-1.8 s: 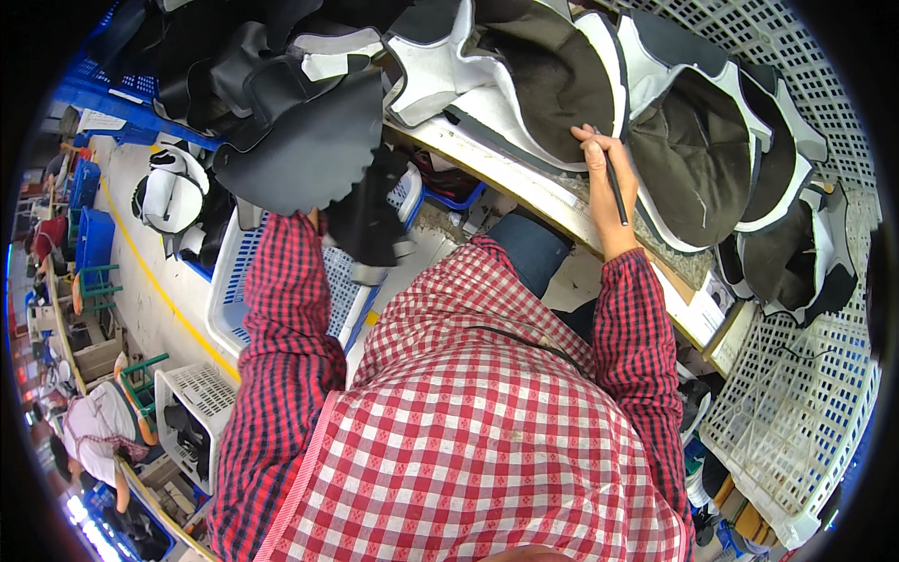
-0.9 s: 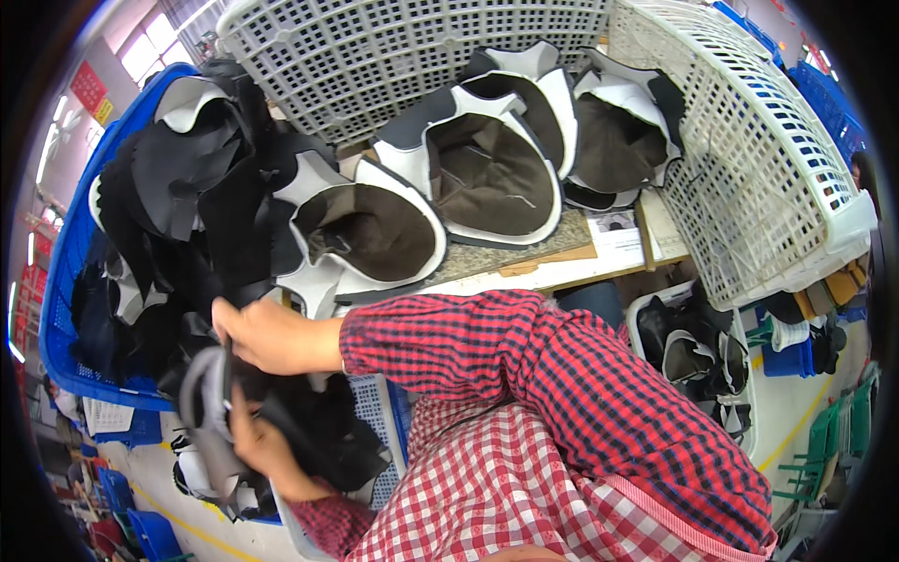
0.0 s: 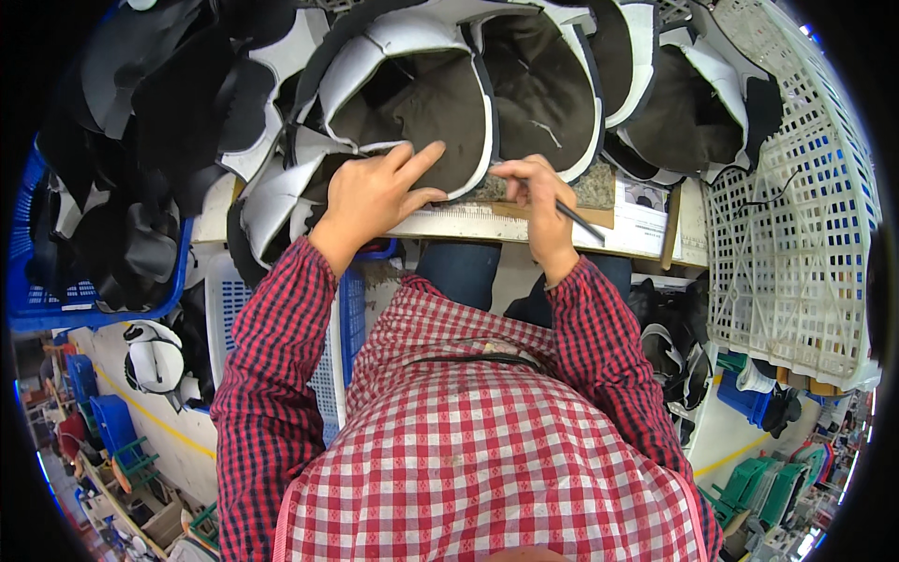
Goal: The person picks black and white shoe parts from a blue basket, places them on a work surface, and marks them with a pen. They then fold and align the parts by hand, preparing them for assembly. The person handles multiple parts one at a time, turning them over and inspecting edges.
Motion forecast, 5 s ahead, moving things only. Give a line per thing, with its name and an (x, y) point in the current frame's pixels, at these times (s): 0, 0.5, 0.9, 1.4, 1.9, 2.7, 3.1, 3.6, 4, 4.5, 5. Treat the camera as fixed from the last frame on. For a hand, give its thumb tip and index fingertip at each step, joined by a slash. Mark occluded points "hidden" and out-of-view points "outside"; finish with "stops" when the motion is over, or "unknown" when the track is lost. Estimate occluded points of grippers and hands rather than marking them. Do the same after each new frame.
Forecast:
black marking pen: (573, 216) (529, 179) (522, 178) (554, 190) (547, 188) (594, 167) (547, 169) (540, 157) (531, 154) (541, 161) (490, 117)
black and white shoe upper: (400, 105) (406, 117) (408, 121) (305, 99) stops
black and white shoe upper: (278, 208) (278, 208) (278, 208) (249, 244) (166, 130) (480, 75) (478, 66) (480, 73) (481, 71) (478, 70) (492, 51)
left hand: (436, 191)/(427, 147) (429, 162)/(415, 152) (432, 163)/(418, 150) (315, 178)/(307, 161) (192, 19)/(189, 17) (469, 142)/(474, 119) (482, 148)/(480, 126) (449, 135)/(443, 108) (467, 129)/(464, 105) (482, 127)/(481, 110) (529, 186)/(529, 170)
right hand: (528, 166)/(499, 169) (475, 168)/(494, 179) (471, 169)/(489, 177) (516, 157)/(500, 160) (519, 160)/(498, 127) (578, 144)/(586, 128) (502, 148)/(504, 145) (492, 146)/(506, 151) (485, 142)/(501, 149) (495, 147)/(509, 153) (452, 106)/(450, 82)

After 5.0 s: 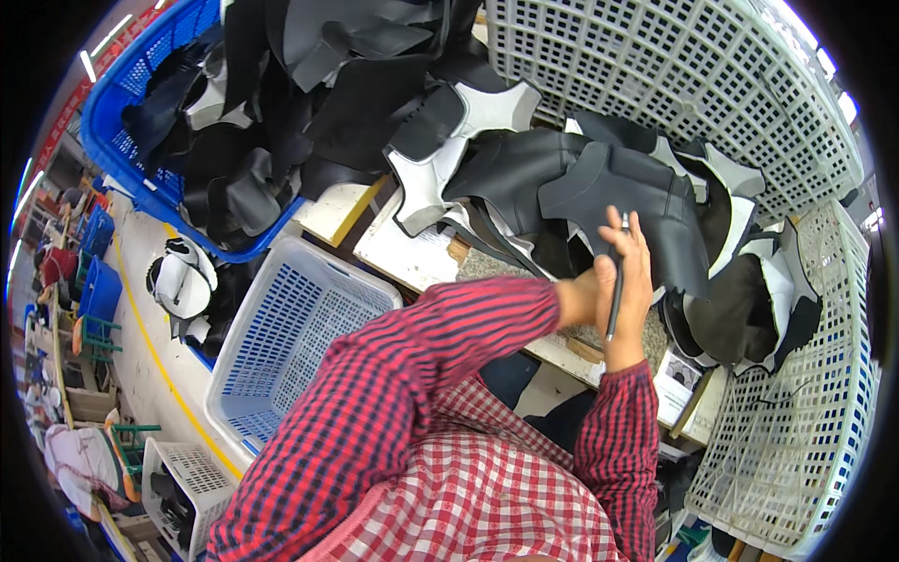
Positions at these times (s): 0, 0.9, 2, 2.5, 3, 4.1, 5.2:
black marking pen: (618, 281) (603, 336) (608, 313) (568, 277) (549, 269) (595, 297) (648, 358)
black and white shoe upper: (625, 211) (634, 304) stops
black and white shoe upper: (337, 35) (335, 27) (455, 194) (434, 194) (463, 221) (448, 214) (687, 229)
left hand: (604, 333)/(609, 320) (332, 13)/(317, 13) (477, 253)/(483, 207) (474, 257)/(475, 228) (475, 262)/(504, 233) (458, 255)/(484, 238) (568, 177)/(565, 138)
right hand: (597, 260)/(604, 240) (587, 306)/(588, 294) (606, 285)/(568, 267) (527, 250)/(533, 251) (501, 262)/(516, 269) (553, 274)/(558, 288) (636, 340)/(622, 354)

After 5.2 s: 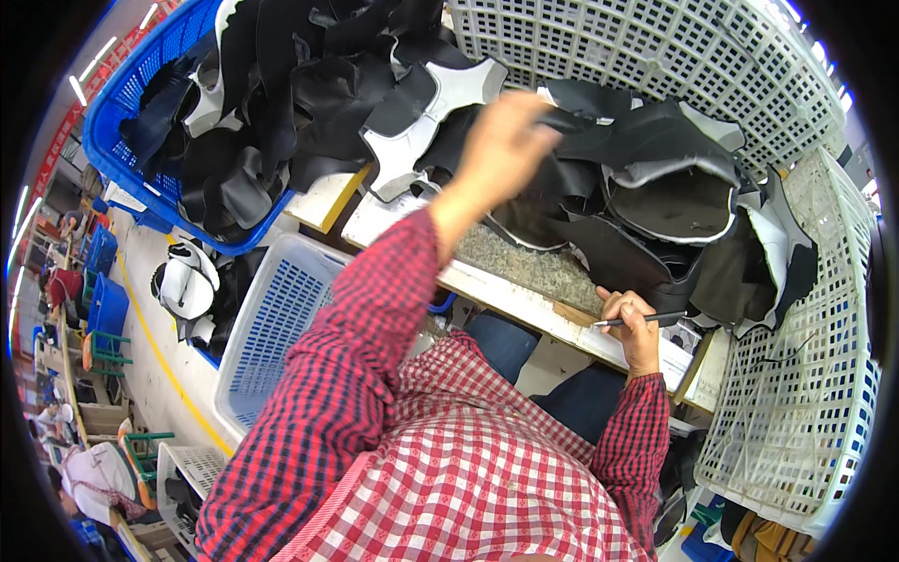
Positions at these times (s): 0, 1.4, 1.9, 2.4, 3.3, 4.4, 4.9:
black marking pen: (641, 319) (590, 298) (611, 305) (606, 302) (567, 267) (583, 274) (575, 276)
black and white shoe upper: (260, 49) (243, 39) (234, 48) (470, 162) (453, 184) (450, 168) (570, 116)
left hand: (541, 144)/(534, 106) (311, 14)/(283, 16) (217, 38)/(225, 28) (465, 233)/(471, 221) (500, 260)/(525, 232) (376, 128)/(357, 92) outside
right hand: (626, 301)/(614, 317) (576, 284)/(545, 285) (603, 286)/(570, 286) (592, 281)/(554, 278) (529, 248)/(543, 259) (541, 257)/(552, 273) (539, 260)/(549, 276)

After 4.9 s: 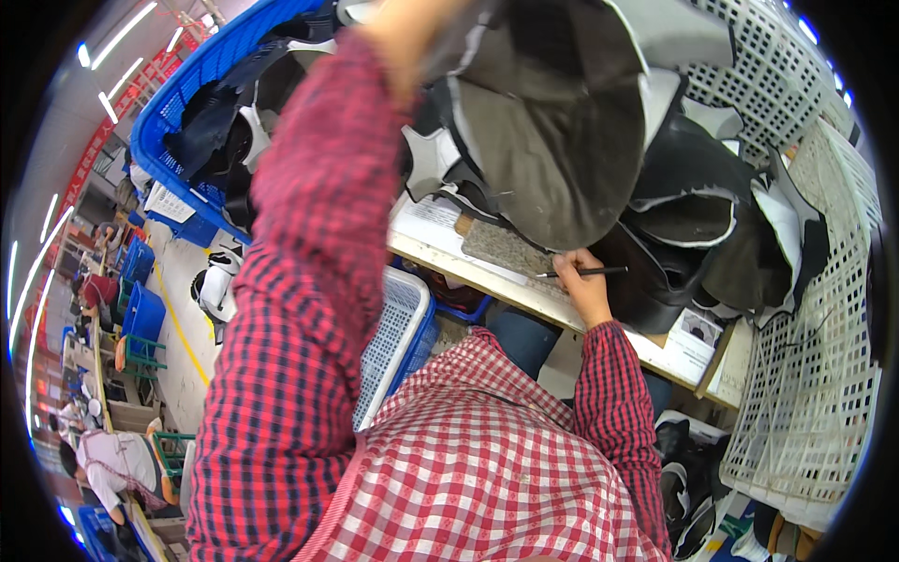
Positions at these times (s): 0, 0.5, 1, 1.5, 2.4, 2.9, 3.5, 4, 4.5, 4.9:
black marking pen: (590, 271) (592, 274) (596, 276) (598, 254) (579, 261) (598, 266) (588, 270) (588, 284) (590, 287) (600, 272)
black and white shoe upper: (555, 112) (555, 141) stops
black and white shoe upper: (305, 106) (305, 106) (320, 109) (481, 213) (484, 216) (482, 214) (633, 70) (703, 187) stops
black and white shoe upper: hidden hidden hidden hidden hidden hidden (364, 14) (369, 18) (359, 13) (332, 16)
left hand: outside (353, 141)/(341, 106) (351, 150)/(347, 131) (505, 281)/(522, 246) (519, 274)/(535, 236) (434, 206)/(440, 173) outside outside outside (308, 50)/(325, 29)
right hand: (555, 257)/(565, 273) (559, 255)/(551, 256) (561, 257)/(555, 257) (555, 255)/(561, 263) (541, 254)/(553, 263) (554, 257)/(566, 269) (546, 260)/(558, 270) (548, 273)/(561, 281) (547, 276)/(560, 284) (544, 280)/(561, 283)

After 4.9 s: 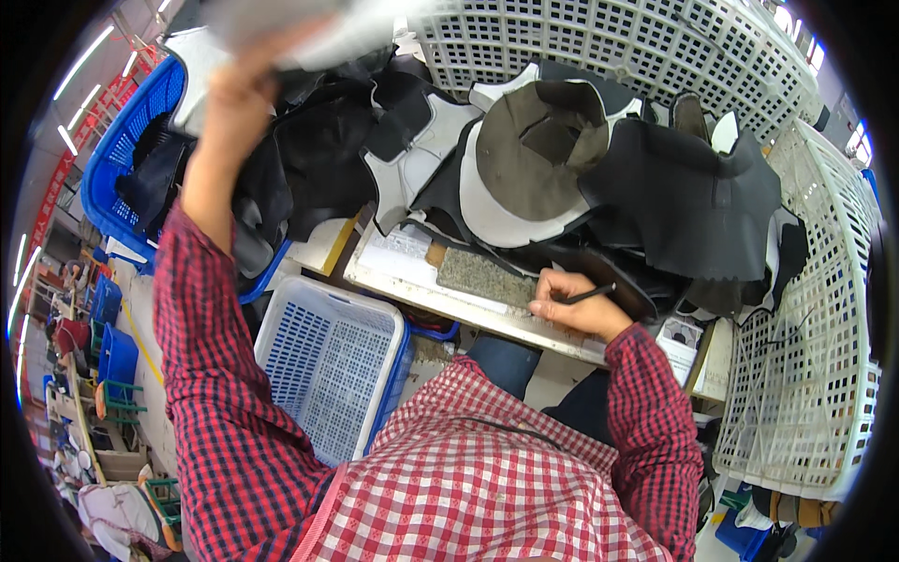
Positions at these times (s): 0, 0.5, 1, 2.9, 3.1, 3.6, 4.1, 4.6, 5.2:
black marking pen: (584, 295) (567, 275) (563, 274) (526, 265) (526, 269) (552, 315) (531, 243) (556, 223) (552, 205)
black and white shoe upper: (288, 35) (417, 210) (443, 215) (357, 102) (373, 53) (386, 140) (428, 174) (444, 173) (457, 173)
left hand: (262, 77)/(281, 52) (414, 304)/(424, 273) (495, 275)/(507, 240) (177, 10)/outside outside (241, 36)/(236, 24) (261, 114)/(248, 62) (380, 248)/(366, 205) (367, 251)/(365, 220)
right hand: (529, 308)/(545, 308) (516, 275)/(530, 282) (519, 265)/(533, 270) (499, 268)/(506, 278) (497, 273)/(500, 283) (505, 302)/(494, 314) (469, 200)/(490, 190) (504, 180)/(522, 190) (499, 170)/(515, 183)

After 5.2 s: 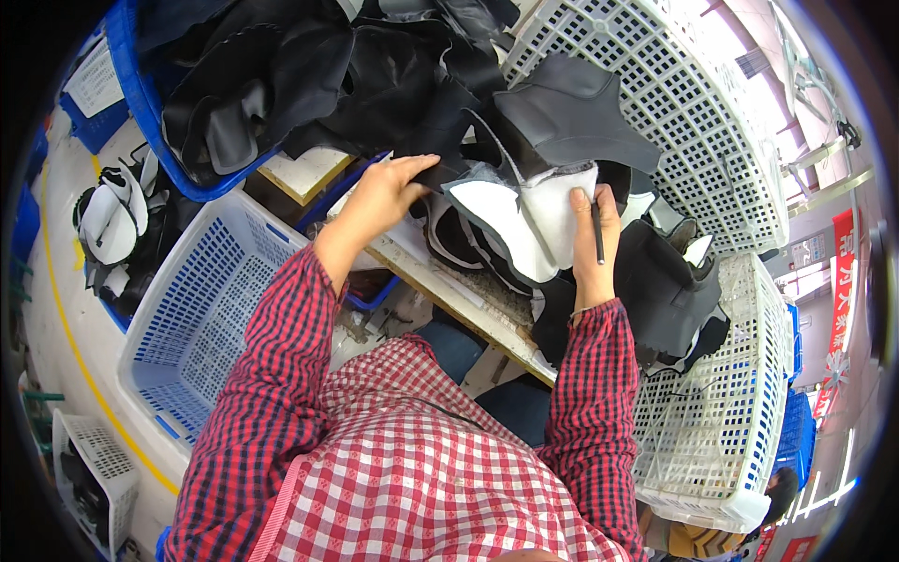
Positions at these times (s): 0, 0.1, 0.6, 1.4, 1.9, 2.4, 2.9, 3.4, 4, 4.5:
black marking pen: (597, 229) (589, 240) (575, 252) (609, 239) (650, 189) (626, 200) (595, 246) (608, 262) (623, 283) (610, 408)
black and white shoe upper: (548, 169) (535, 170) (522, 175) (533, 170) (566, 160) (553, 155) (538, 171) (737, 212) (546, 181) (616, 273)
left hand: (424, 186)/(439, 159) (432, 198)/(443, 166) (432, 201)/(434, 176) (413, 167)/(419, 170) (445, 171)/(451, 154) (455, 179)/(454, 163) (370, 139)/(377, 140) (372, 180)/(362, 148) (513, 285)/(558, 261) (468, 254)/(459, 216)
right hand: (574, 185)/(576, 200) (566, 196)/(572, 210) (553, 211)/(565, 222) (579, 189)/(578, 202) (611, 151)/(605, 157) (593, 163)/(589, 172) (590, 200)/(589, 210) (780, 255)/(775, 249) (593, 247)/(593, 229) (606, 399)/(593, 410)

